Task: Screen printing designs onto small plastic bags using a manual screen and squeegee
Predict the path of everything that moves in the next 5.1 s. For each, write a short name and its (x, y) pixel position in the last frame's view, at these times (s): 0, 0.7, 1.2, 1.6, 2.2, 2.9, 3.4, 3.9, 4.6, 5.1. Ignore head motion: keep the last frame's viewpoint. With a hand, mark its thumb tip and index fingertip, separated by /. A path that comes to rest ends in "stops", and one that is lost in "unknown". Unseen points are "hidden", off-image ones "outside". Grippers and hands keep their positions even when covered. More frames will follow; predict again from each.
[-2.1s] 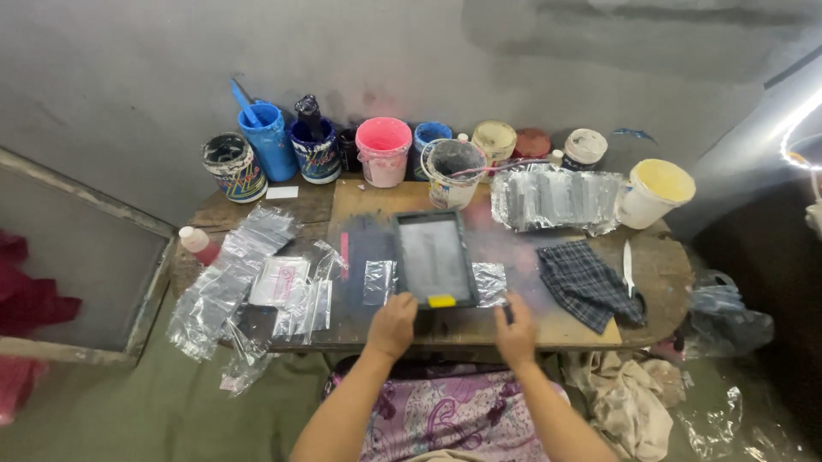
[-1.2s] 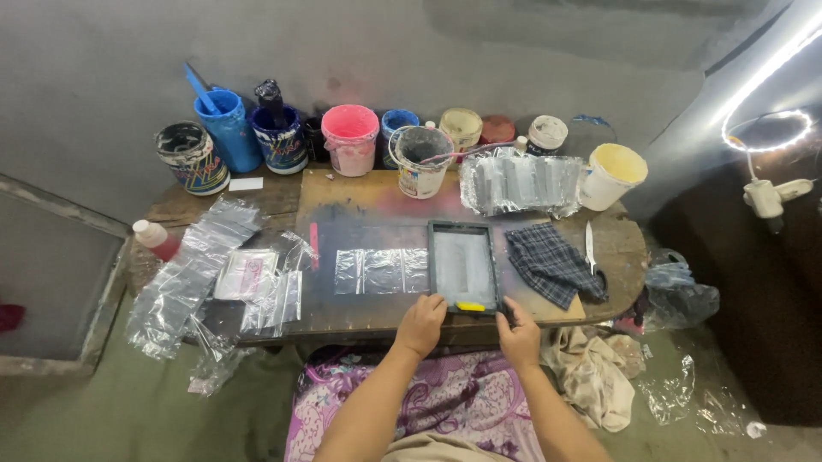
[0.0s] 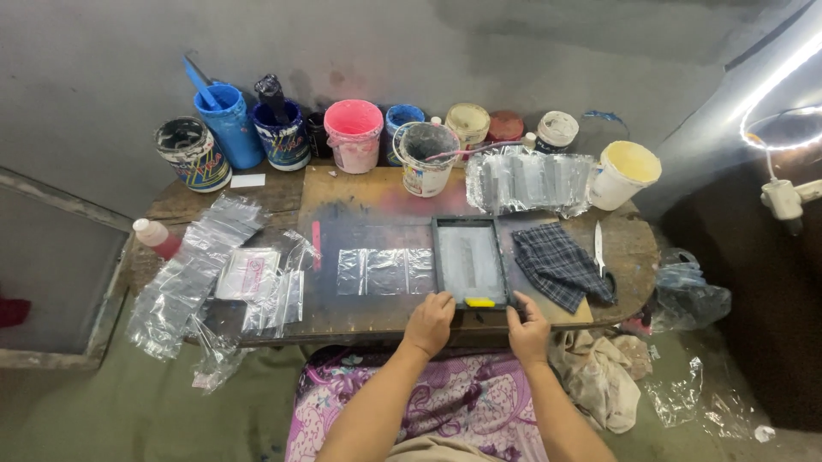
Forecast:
small yellow squeegee: (479, 303) (487, 302) (489, 300) (486, 302) (483, 303) (482, 302) (483, 304) (486, 303) (481, 298) (490, 282)
left hand: (447, 307)/(451, 304) (455, 307)/(459, 304) (456, 304)/(460, 303) (456, 308)/(458, 306) (453, 309)/(457, 305) (453, 309)/(456, 306) (460, 312)/(457, 310) (476, 306)/(461, 267) (460, 311)/(447, 262) (465, 310)/(448, 263)
right hand: (510, 309)/(514, 293) (521, 306)/(522, 294) (524, 305)/(523, 294) (523, 305)/(521, 295) (520, 305)/(519, 296) (519, 305)/(513, 298) (514, 305)/(512, 299) (521, 298)/(518, 288) (488, 300)/(485, 296) (499, 284)/(494, 276)

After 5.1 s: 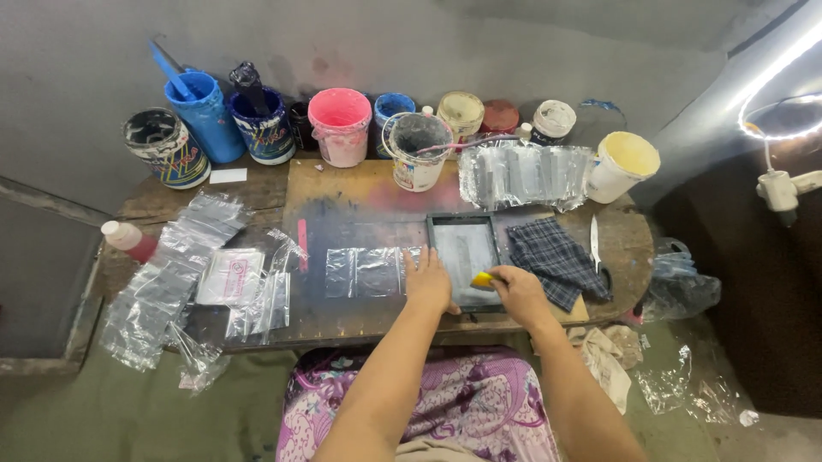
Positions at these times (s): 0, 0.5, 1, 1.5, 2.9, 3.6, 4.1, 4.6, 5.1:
small yellow squeegee: (483, 280) (470, 261) (476, 277) (492, 286) (478, 259) (467, 257) (476, 282) (469, 271) (461, 239)
right hand: (492, 282)/(487, 273) (479, 262)/(477, 257) (490, 277)/(486, 275) (502, 282)/(499, 278) (488, 259)/(484, 245) (475, 261)/(470, 253) (487, 284)/(485, 281) (473, 272)/(470, 264) (466, 239)/(464, 232)

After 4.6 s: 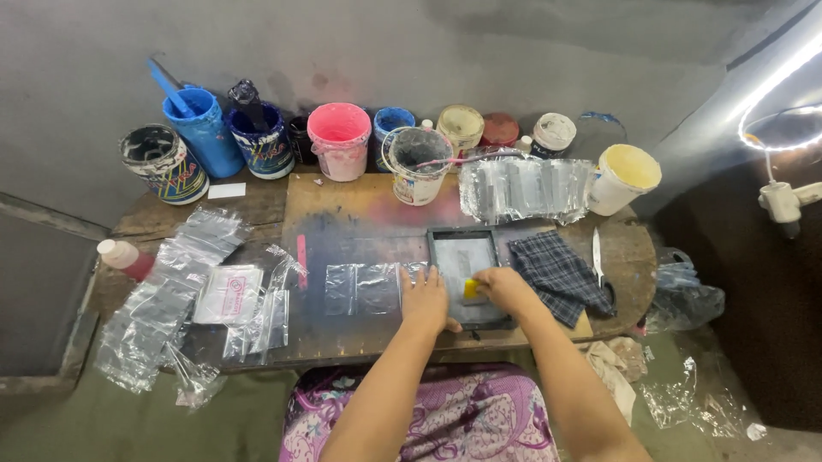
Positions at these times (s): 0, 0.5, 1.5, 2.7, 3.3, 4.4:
small yellow squeegee: (473, 289) (464, 257) (471, 301) (485, 311) (465, 263) (468, 304)
right hand: (477, 289)/(473, 281) (469, 256)/(466, 248) (486, 305)/(479, 303) (493, 313)/(491, 304) (470, 262)/(467, 256) (481, 305)/(475, 305)

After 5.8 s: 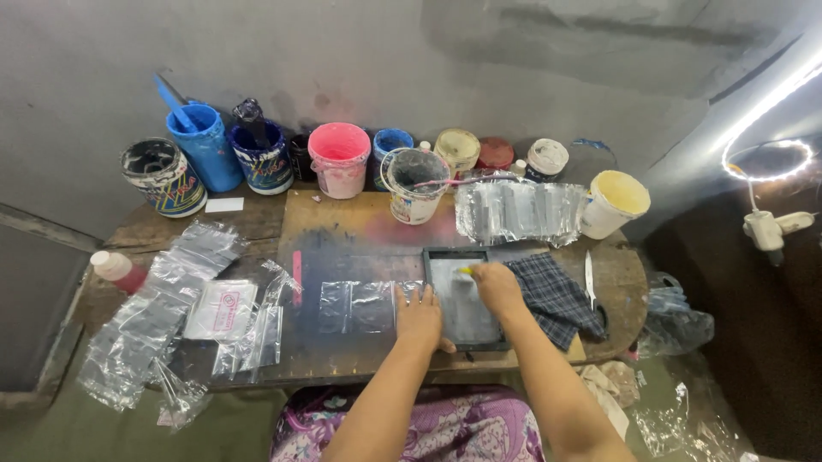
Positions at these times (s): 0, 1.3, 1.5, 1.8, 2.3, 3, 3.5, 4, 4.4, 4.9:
small yellow squeegee: (465, 271) (465, 273) (459, 299) (466, 326) (459, 319) (458, 285) (463, 313) (471, 321) (461, 286) (455, 264)
left hand: (450, 348)/(435, 296) (448, 343)/(435, 297) (444, 334)/(437, 297) (450, 344)/(435, 296) (444, 332)/(438, 297) (446, 334)/(438, 298) (439, 333)/(438, 298) (452, 349)/(435, 297) stops
right hand: (477, 274)/(475, 278) (476, 278)/(472, 274) (471, 305)/(464, 298) (476, 328)/(469, 325) (467, 329)/(469, 333) (468, 285)/(461, 286) (474, 317)/(468, 315) (475, 320)/(472, 316) (464, 289)/(465, 282) (467, 263)/(465, 265)

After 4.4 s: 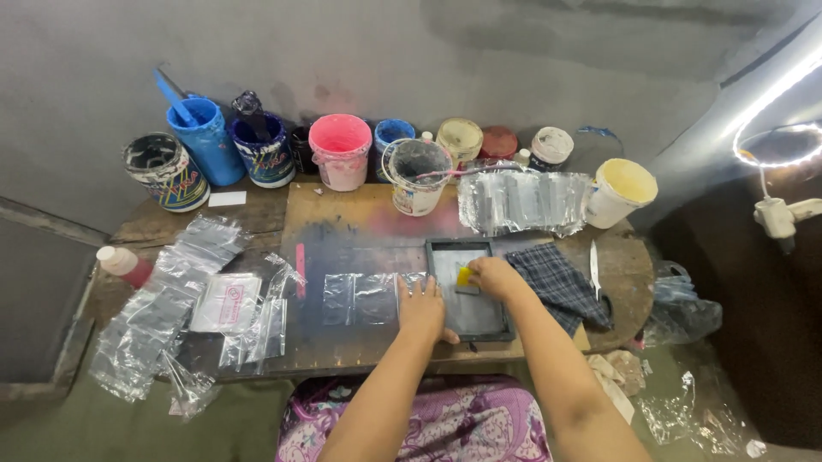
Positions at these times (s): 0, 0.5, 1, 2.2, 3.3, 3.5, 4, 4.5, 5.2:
small yellow squeegee: (465, 276) (459, 254) (460, 283) (485, 284) (450, 268) (450, 291) (476, 284) (474, 269) (469, 268)
left hand: (452, 335)/(439, 288) (450, 336)/(439, 288) (446, 318)/(443, 287) (455, 327)/(432, 294) (432, 297)/(439, 268) (436, 301)/(439, 268) (439, 290)/(440, 268) stops
right hand: (468, 278)/(469, 272) (470, 253)/(469, 255) (476, 285)/(471, 290) (493, 294)/(492, 283) (463, 265)/(456, 269) (465, 290)/(459, 296) (486, 290)/(483, 292) (488, 276)/(482, 270) (477, 269)/(475, 268)

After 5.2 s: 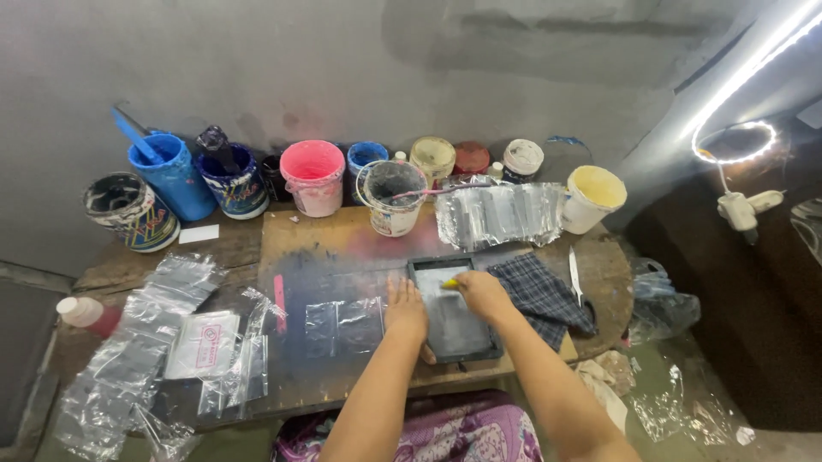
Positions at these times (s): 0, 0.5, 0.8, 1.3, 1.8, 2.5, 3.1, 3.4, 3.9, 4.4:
small yellow squeegee: (451, 284) (447, 308) (456, 332) (441, 276) (449, 322) (461, 343) (465, 343) (466, 344) (470, 344) (472, 342)
left hand: (419, 316)/(419, 290) (415, 313)/(417, 288) (417, 315)/(418, 290) (419, 316)/(416, 291) (421, 329)/(421, 298) (409, 368)/(383, 329) (405, 370)/(394, 331) stops
right hand: (458, 285)/(456, 284) (462, 309)/(456, 311) (471, 330)/(465, 333) (457, 277)/(449, 279) (463, 325)/(456, 327) (477, 356)/(472, 341) (495, 324)/(500, 318) stops

